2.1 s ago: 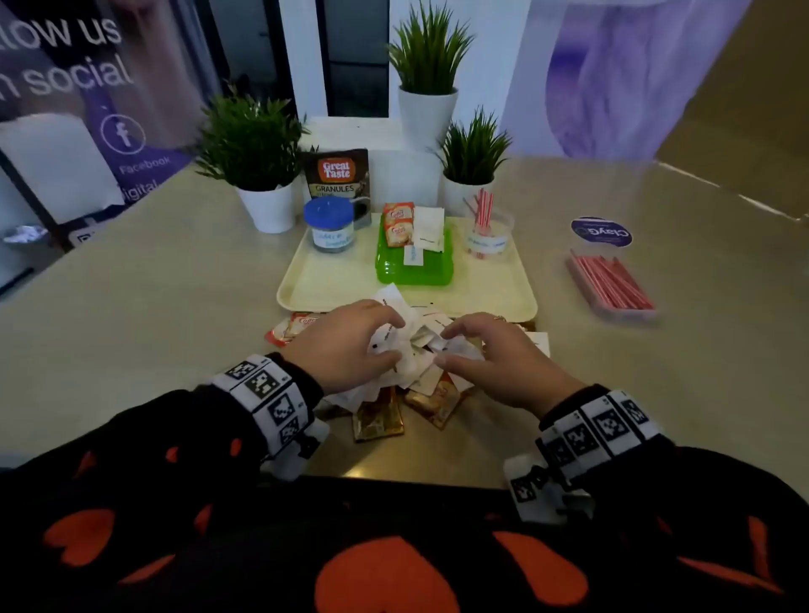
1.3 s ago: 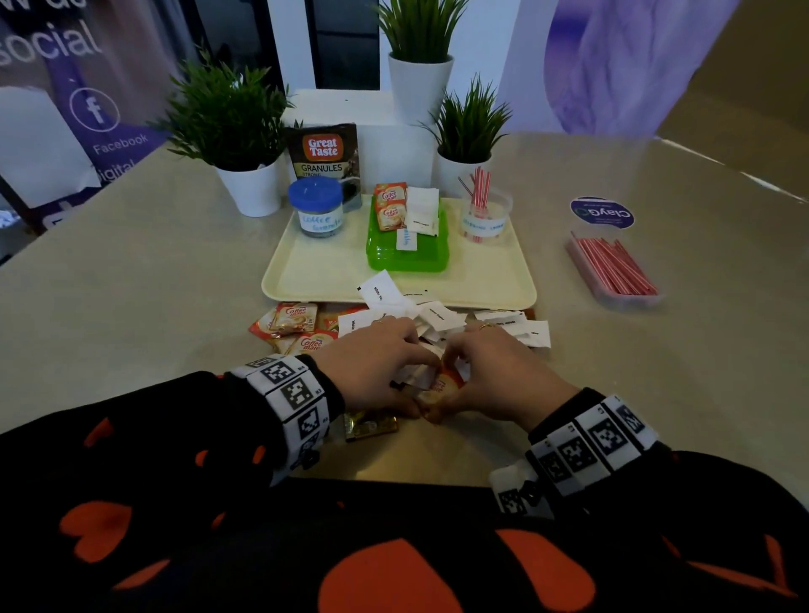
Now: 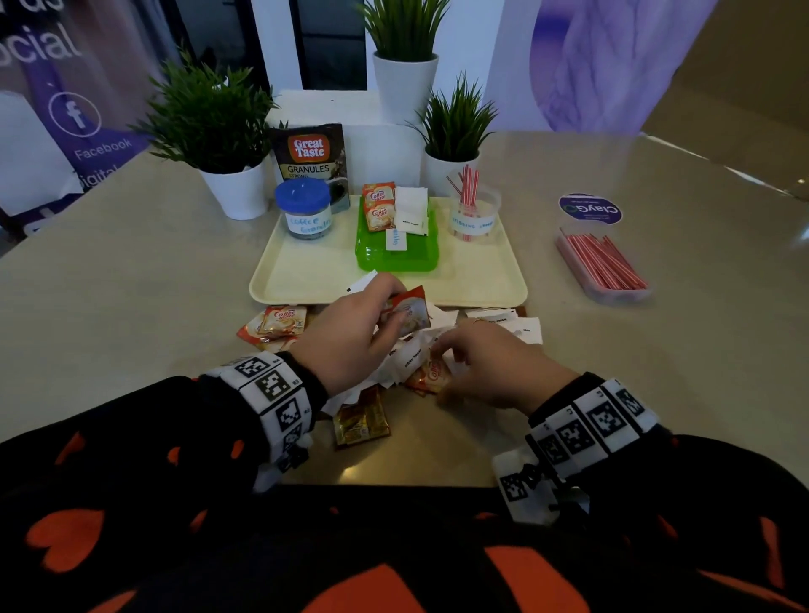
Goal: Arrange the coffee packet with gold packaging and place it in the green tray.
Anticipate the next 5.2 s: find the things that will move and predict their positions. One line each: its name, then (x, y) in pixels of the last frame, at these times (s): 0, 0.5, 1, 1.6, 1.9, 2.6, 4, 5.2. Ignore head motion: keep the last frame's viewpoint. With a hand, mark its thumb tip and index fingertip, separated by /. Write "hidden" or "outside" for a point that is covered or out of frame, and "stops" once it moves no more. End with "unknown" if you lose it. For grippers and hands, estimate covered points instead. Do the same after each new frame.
gold and orange coffee packet: (407, 311) (402, 313) (398, 311) (401, 318) (404, 315) (381, 197) hidden hidden
gold and orange coffee packet: (430, 375) (437, 372) (429, 354) (452, 337) (449, 323) (425, 223) (367, 200) (363, 200)
gold and orange coffee packet: (253, 332) (253, 332) (253, 332) (253, 332) (253, 332) hidden hidden (265, 309)
left hand: (408, 312)/(404, 301) (405, 318)/(410, 279) (400, 312)/(407, 293) (408, 323)/(415, 310) (402, 323)/(412, 319) (371, 201)/(376, 174) (323, 282)/(323, 276) (291, 322)/(258, 296)
right hand: (434, 397)/(427, 350) (431, 380)/(427, 360) (434, 377)/(429, 362) (439, 331)/(449, 334) (448, 302)/(454, 316) (436, 238)/(419, 205) (371, 202)/(376, 192) (289, 302)/(304, 297)

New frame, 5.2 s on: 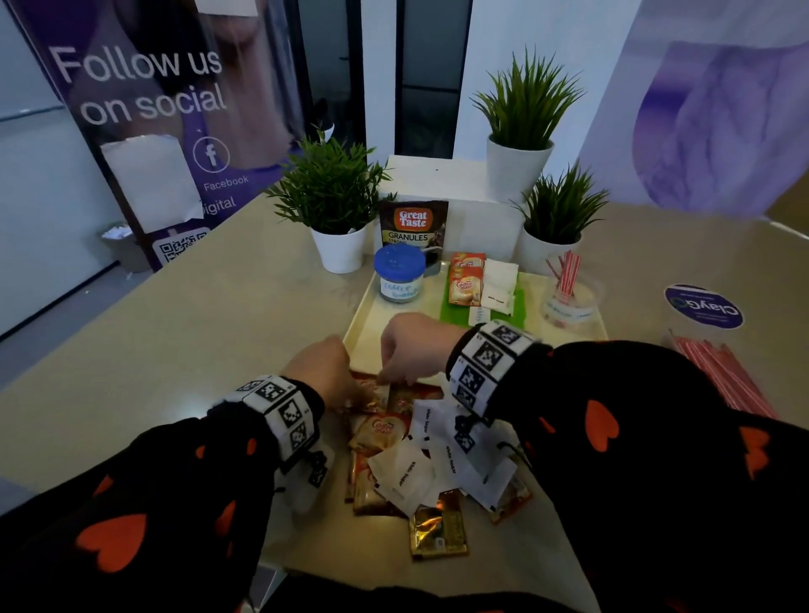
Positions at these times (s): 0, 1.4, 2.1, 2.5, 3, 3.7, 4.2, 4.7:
gold and orange coffee packet: (372, 396) (454, 292) (463, 295) hidden hidden hidden hidden hidden
gold and orange coffee packet: (358, 387) (395, 320) (407, 318) (443, 297) (468, 296) (464, 302) stops
left hand: (376, 396)/(348, 363) (390, 314)/(390, 307) (401, 314)/(400, 302) (437, 294)/(435, 292) (444, 325)/(432, 321) (443, 304)/(430, 317) (379, 393)/(376, 372) (372, 438)/(376, 368)
right hand: (378, 378)/(392, 372) (465, 289)/(454, 273) (468, 292)/(474, 278) (447, 263)/(457, 274) (480, 298)/(481, 284) (459, 282)/(471, 263) (419, 388)/(404, 379) (423, 411)/(407, 384)

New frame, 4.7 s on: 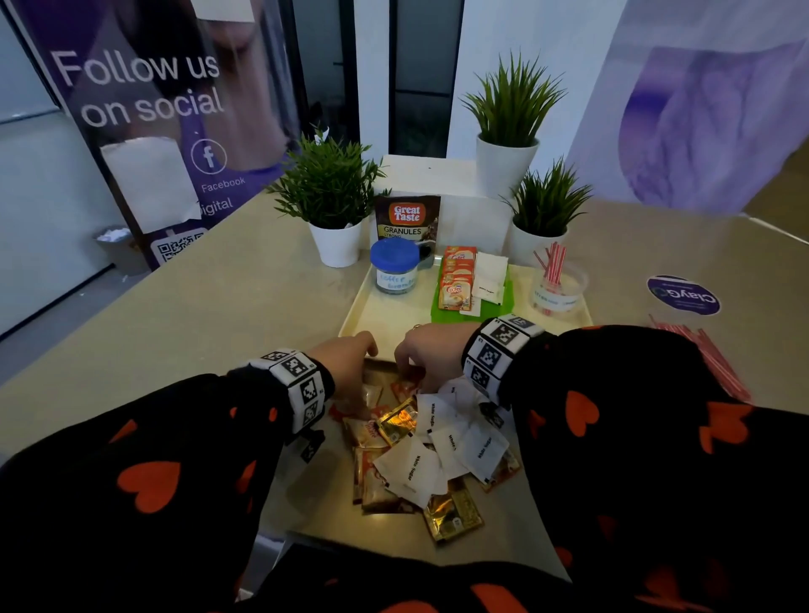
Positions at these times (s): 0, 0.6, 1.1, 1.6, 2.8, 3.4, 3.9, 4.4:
gold and orange coffee packet: (406, 389) (406, 383) (449, 325) (462, 283) hidden hidden hidden hidden
gold and orange coffee packet: (358, 399) (381, 377) (401, 322) (452, 321) (459, 281) (455, 295) stops
left hand: (371, 417)/(373, 352) (395, 364)/(389, 351) (396, 306)/(393, 298) (442, 321)/(454, 317) (443, 298)/(433, 280) (444, 323)/(428, 307) (430, 318)/(427, 313) (405, 393)/(381, 371)
right hand: (419, 391)/(403, 367) (424, 392)/(422, 377) (446, 310)/(441, 303) (471, 298)/(465, 270) (466, 298)/(465, 283) (449, 308)/(470, 296) (444, 302)/(452, 296) (425, 375)/(409, 368)

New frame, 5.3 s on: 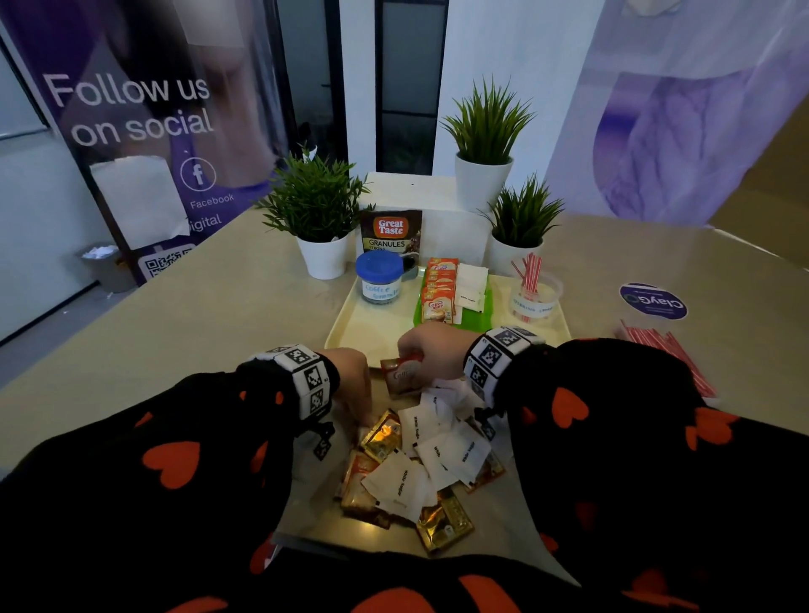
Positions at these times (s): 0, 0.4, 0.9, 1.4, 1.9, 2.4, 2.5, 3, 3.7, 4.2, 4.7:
gold and orange coffee packet: (401, 375) (416, 333) (453, 296) (439, 302) hidden hidden hidden hidden hidden hidden hidden
gold and orange coffee packet: (360, 430) (382, 356) (401, 327) (413, 326) (423, 309) (435, 315) stops
gold and orange coffee packet: (382, 435) (382, 435) (382, 435) (382, 435) (382, 435) (382, 435) (382, 435) (382, 435) (389, 416) (429, 357) (474, 328)
left hand: (373, 423)/(362, 407) (372, 341)/(374, 338) (394, 325)/(394, 306) (405, 331)/(406, 326) (411, 311)/(413, 307) (414, 323)/(418, 322) (414, 323)/(418, 323) (411, 327)/(410, 323) (378, 420)/(377, 410) (407, 413)/(400, 400) (413, 441)/(405, 424)
right hand: (408, 370)/(406, 362) (413, 339)/(410, 322) (463, 295)/(461, 286) (443, 322)/(451, 304) (429, 294)/(437, 304) (447, 321)/(458, 306) (442, 322)/(458, 308) (432, 317)/(440, 310) (399, 421)/(396, 405) (434, 359)/(451, 353) (474, 331)/(471, 332)

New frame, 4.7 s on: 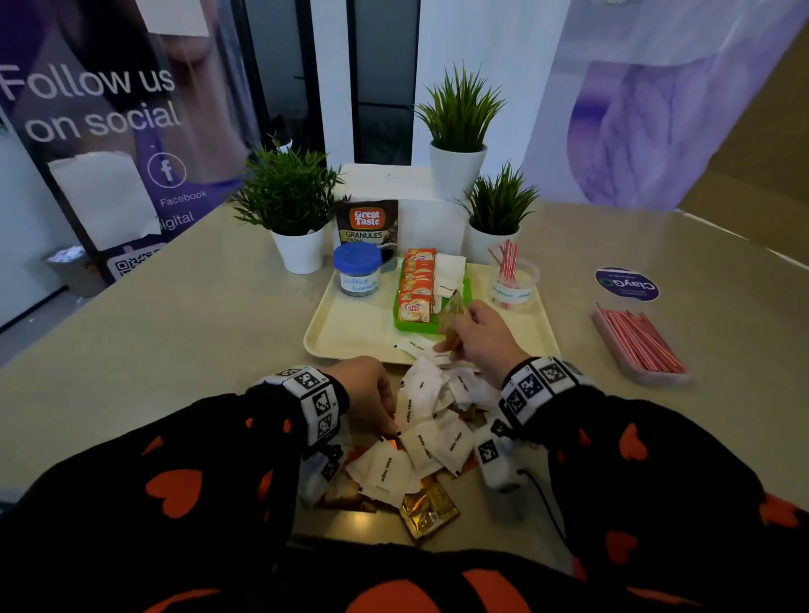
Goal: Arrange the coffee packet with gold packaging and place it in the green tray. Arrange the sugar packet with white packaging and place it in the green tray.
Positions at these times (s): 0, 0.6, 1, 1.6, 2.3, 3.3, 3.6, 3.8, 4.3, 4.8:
gold and orange coffee packet: (453, 316) (419, 302) (414, 305) (415, 305) (415, 305) hidden hidden hidden hidden hidden
gold and orange coffee packet: (391, 436) (385, 415) (376, 394) (378, 301) (409, 272) (419, 298) (421, 306) stops
left hand: (396, 431)/(387, 415) (391, 407)/(387, 404) (385, 384)/(383, 388) (365, 288)/(380, 299) (406, 282)/(407, 277) (414, 291)/(414, 283) (414, 311)/(412, 284) (443, 304)/(442, 294) (556, 392)/(544, 375) (545, 414)/(539, 395)
right hand: (453, 319)/(450, 320) (434, 306)/(425, 299) (426, 319)/(425, 309) (425, 365)/(423, 355) (457, 470)/(416, 389) (454, 469)/(416, 391) (455, 469)/(417, 391) (454, 451)/(422, 394) (582, 377)/(577, 370) (552, 403)/(561, 399)

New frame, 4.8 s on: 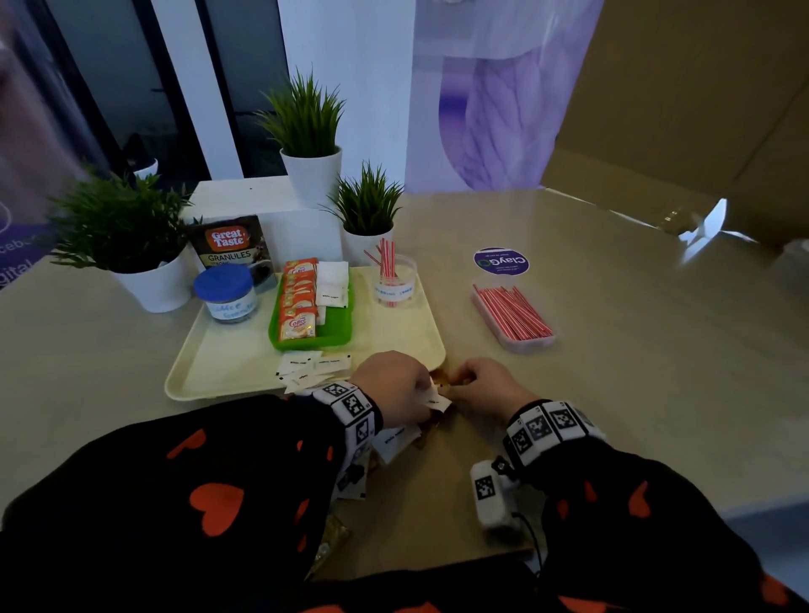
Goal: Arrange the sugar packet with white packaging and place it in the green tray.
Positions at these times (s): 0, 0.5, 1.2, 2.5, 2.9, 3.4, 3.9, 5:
gold and orange coffee packet: (441, 378) (460, 373) (359, 326) (298, 323) stops
gold and orange coffee packet: hidden hidden hidden hidden hidden (413, 424) (428, 414) (435, 367)
left hand: (430, 407)/(425, 389) (422, 414)/(408, 409) (356, 327)/(359, 327) (290, 347)/(281, 309) (287, 327)/(269, 306) (366, 399)/(367, 383) (427, 407)/(418, 390) (396, 366)/(403, 363)
right hand: (440, 393)/(449, 387) (467, 368)/(464, 369) (378, 340)/(371, 338) (307, 333)/(308, 312) (303, 321)/(311, 297) (372, 377)/(383, 362) (437, 409)/(440, 398) (454, 371)/(446, 380)

